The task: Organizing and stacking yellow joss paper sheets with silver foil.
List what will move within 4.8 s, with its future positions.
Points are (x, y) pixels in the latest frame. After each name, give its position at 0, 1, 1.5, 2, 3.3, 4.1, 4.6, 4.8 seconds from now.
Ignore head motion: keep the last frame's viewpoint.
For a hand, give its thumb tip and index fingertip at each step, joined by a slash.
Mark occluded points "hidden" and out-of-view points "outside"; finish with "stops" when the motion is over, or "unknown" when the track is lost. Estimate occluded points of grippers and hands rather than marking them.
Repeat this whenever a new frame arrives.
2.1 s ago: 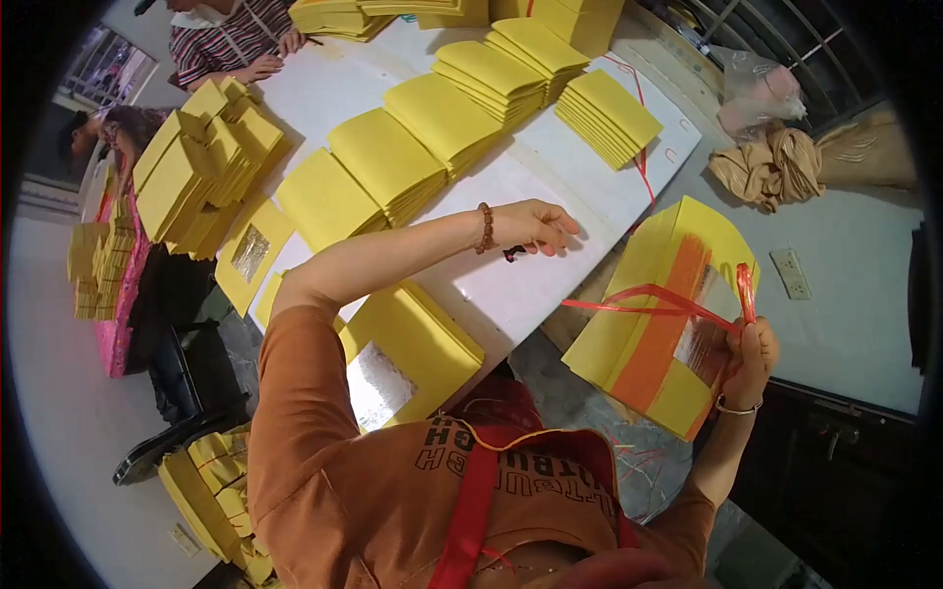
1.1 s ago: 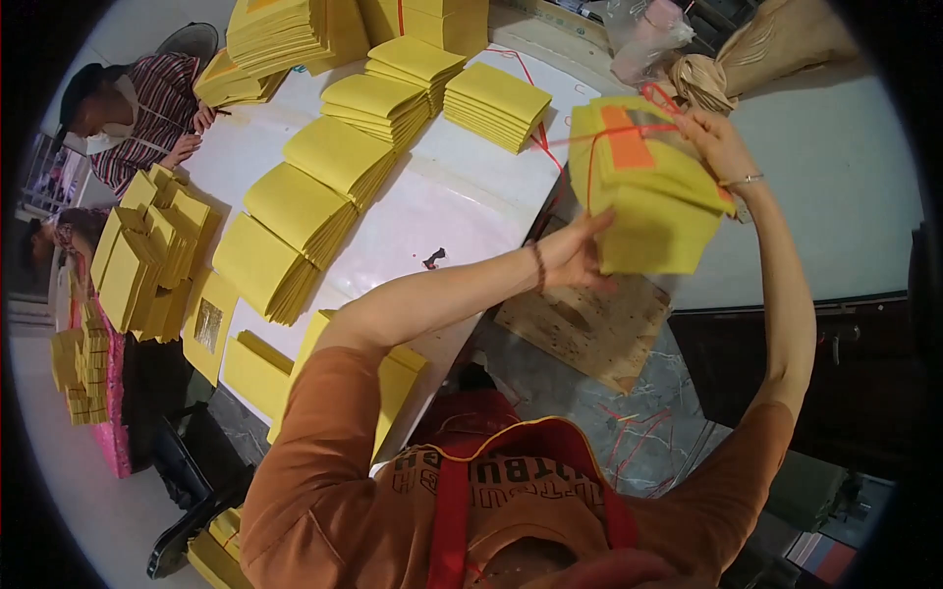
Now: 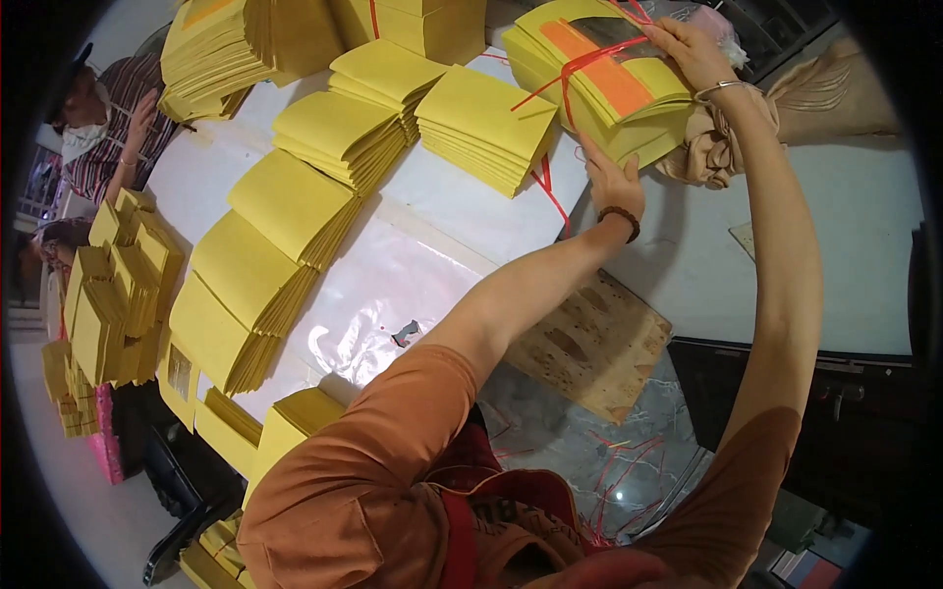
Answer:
yellow joss paper bundle tied with red ribbon: (601, 81) (586, 99) (572, 93) (584, 98) (589, 106) stops
tall stack of silver-foil joss paper: (295, 427) (295, 427) (295, 427) (295, 427) (295, 427) (295, 427) (332, 473) (316, 487)
left hand: (633, 159)/(576, 132) (589, 185)/(546, 144) (578, 224)/(570, 177) (573, 219)/(567, 176) (472, 127)/(432, 144) (263, 291)/(286, 262) (198, 397)/(201, 380) (219, 417)/(212, 389)
right hand: (649, 31)/(658, 45) (659, 68)/(655, 80) (628, 37)/(622, 44) (637, 52)/(639, 49) (533, 120)/(532, 119) (440, 324)/(440, 303) (492, 372)/(475, 363) (467, 410)/(447, 397)

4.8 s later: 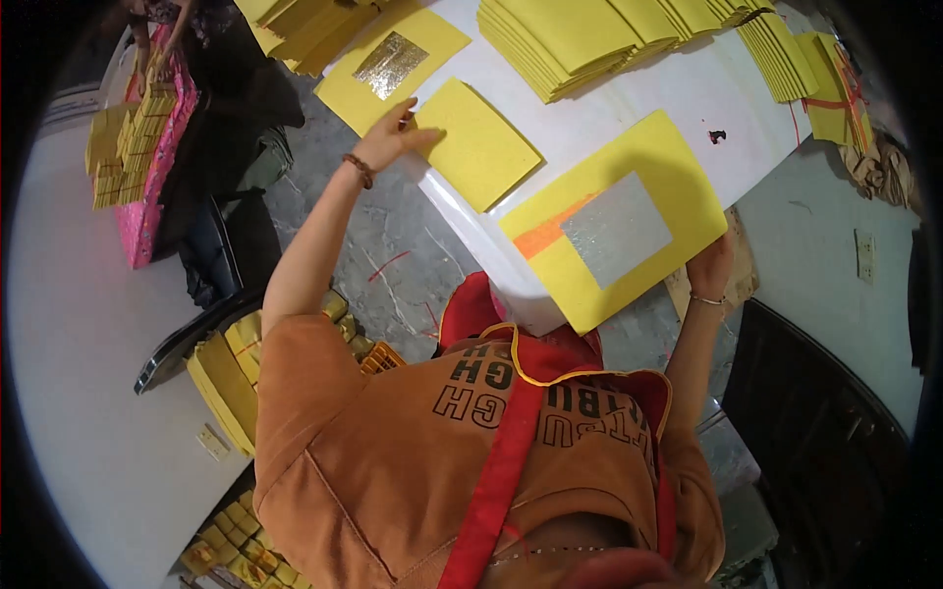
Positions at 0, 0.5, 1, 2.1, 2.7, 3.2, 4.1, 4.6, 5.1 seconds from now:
thin pile of folded yellow paper: (477, 144) (477, 144) (477, 144) (477, 144) (477, 144) (477, 144) (477, 144) (477, 144) (497, 118)
left hand: (432, 127)/(418, 101) (478, 142)/(479, 102) (578, 131)/(594, 159) (583, 146)/(600, 172) (584, 155)/(601, 171) (574, 156)/(592, 144) (472, 161)/(517, 160) (472, 155)/(516, 159) (479, 153)/(511, 141)
right hand: (727, 222)/(711, 205) (698, 275)/(688, 242) (668, 258)/(658, 221) (649, 260)/(657, 238) (650, 264)/(652, 238) (669, 317)/(680, 277) (669, 322)/(675, 277) (657, 310)/(672, 277) (663, 307)/(674, 269)

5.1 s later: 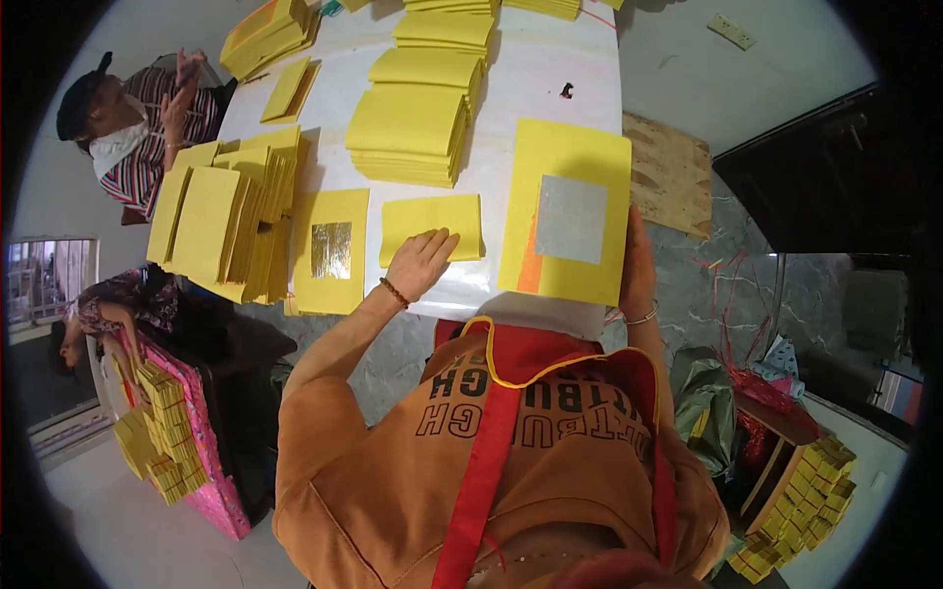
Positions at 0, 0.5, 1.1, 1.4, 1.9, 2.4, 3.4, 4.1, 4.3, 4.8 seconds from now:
thin pile of folded yellow paper: (432, 228) (470, 106) (577, 85) (572, 95) stops
left hand: (442, 261)/(454, 235) (422, 120)/(430, 96) (575, 107)/(593, 95) (574, 128)/(588, 110) (585, 67)/(586, 59) (503, 193)/(497, 166) (522, 297)/(538, 265) (527, 259)/(527, 254) (523, 255)/(521, 254) (526, 255)/(525, 262)
right hand: (646, 237)/(629, 207) (620, 231)/(613, 216) (595, 248)/(605, 226) (594, 252)/(605, 229) (603, 242)/(610, 222) (650, 231)/(643, 198) (615, 270)/(607, 260) (615, 275)/(608, 260) (605, 273)/(607, 255) (605, 276)/(610, 252)

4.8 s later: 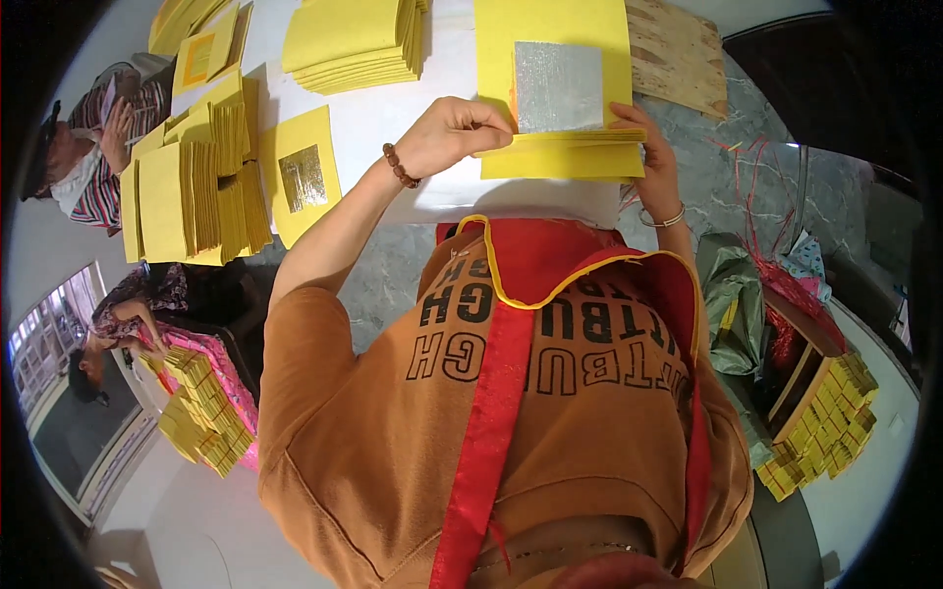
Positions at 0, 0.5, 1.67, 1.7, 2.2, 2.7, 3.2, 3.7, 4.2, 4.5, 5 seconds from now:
batch of yellow silver-foil sheets: (557, 82) (556, 79) (554, 119) (555, 115) (556, 80) (551, 76) (550, 77) (552, 79) (571, 58) outside outside
left hand: (506, 137)/(508, 145) (505, 135)/(507, 143) (485, 160)/(509, 143) (488, 158)/(505, 141) (492, 77)/(485, 91) (483, 65)/(476, 66) (540, 174)/(562, 105) (530, 132)/(560, 97) (545, 94)/(573, 64) (551, 73)/(570, 36) (540, 117)/(554, 87)
right hand: (611, 152)/(613, 124) (627, 161)/(615, 126) (604, 166)/(601, 145) (603, 165)/(601, 144) (613, 112)/(623, 80) (609, 104)/(617, 75) (605, 115)/(618, 79) (613, 120)/(616, 94) (656, 62)/(648, 40) outside outside

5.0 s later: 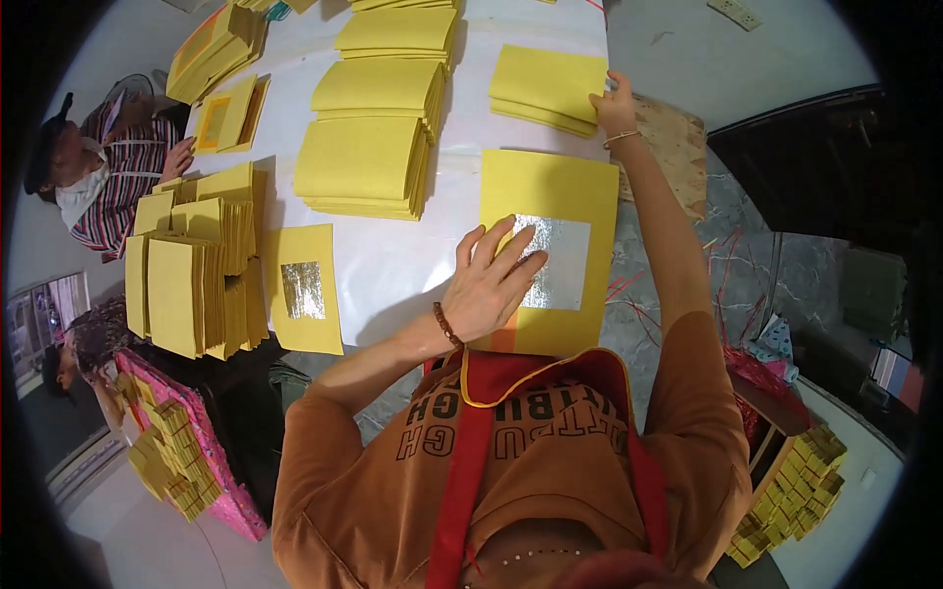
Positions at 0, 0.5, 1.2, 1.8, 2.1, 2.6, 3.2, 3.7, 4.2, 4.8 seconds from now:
left hand: (524, 283)/(540, 257) (521, 283)/(535, 258) (523, 283)/(538, 259) (493, 346)/(516, 328) (494, 326)/(510, 312) (491, 328)/(508, 319) (497, 338)/(508, 318) (505, 344)/(513, 291) (499, 341)/(513, 305) (497, 315)/(498, 307)
right hand: (589, 96)/(607, 74) (590, 100)/(599, 70) (553, 98)/(555, 84) (574, 284)/(570, 270) (597, 277)/(580, 264) (627, 273)/(607, 226) (623, 283)/(608, 230) (615, 323)/(610, 252) (593, 334)/(574, 290) (571, 330)/(581, 299)

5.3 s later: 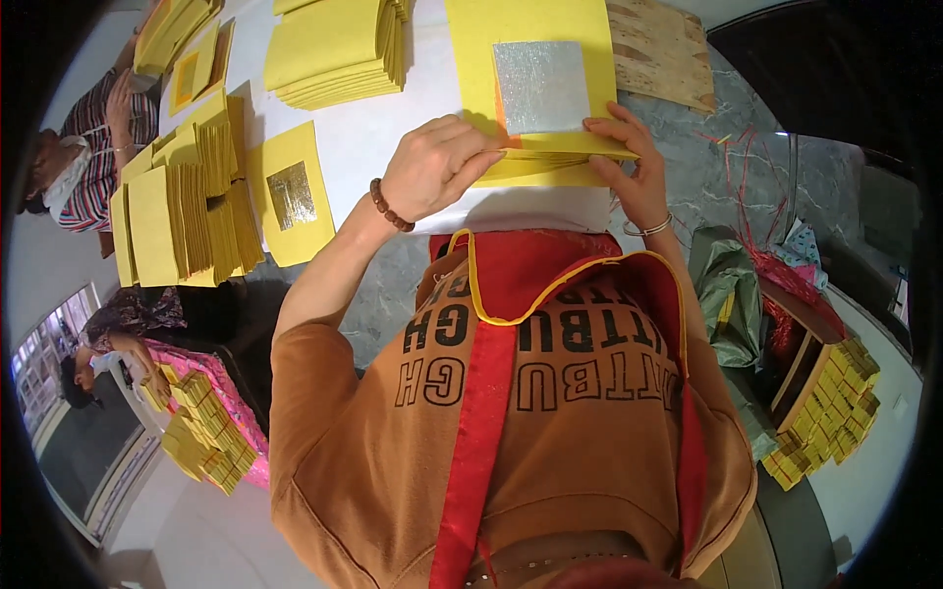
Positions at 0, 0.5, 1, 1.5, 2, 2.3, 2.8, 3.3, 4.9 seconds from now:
batch of yellow silver-foil sheets: (538, 84) (536, 86) (537, 83) (536, 83) (536, 80) (538, 79) (554, 97) (567, 54) (569, 23)
left hand: (495, 158)/(497, 145) (495, 148)/(489, 144) (494, 142)/(492, 146) (494, 145)/(493, 150) (493, 147)/(494, 150) (515, 174)/(532, 122) (507, 177)/(515, 148) outside (463, 40)/outside
right hand: (589, 160)/(595, 129) (604, 153)/(601, 122) (620, 151)/(606, 120) (591, 154)/(597, 120) (597, 148)/(599, 118) (598, 145)/(603, 115) (640, 120)/(612, 94) (653, 100)/(620, 34) (623, 98)/(621, 77)

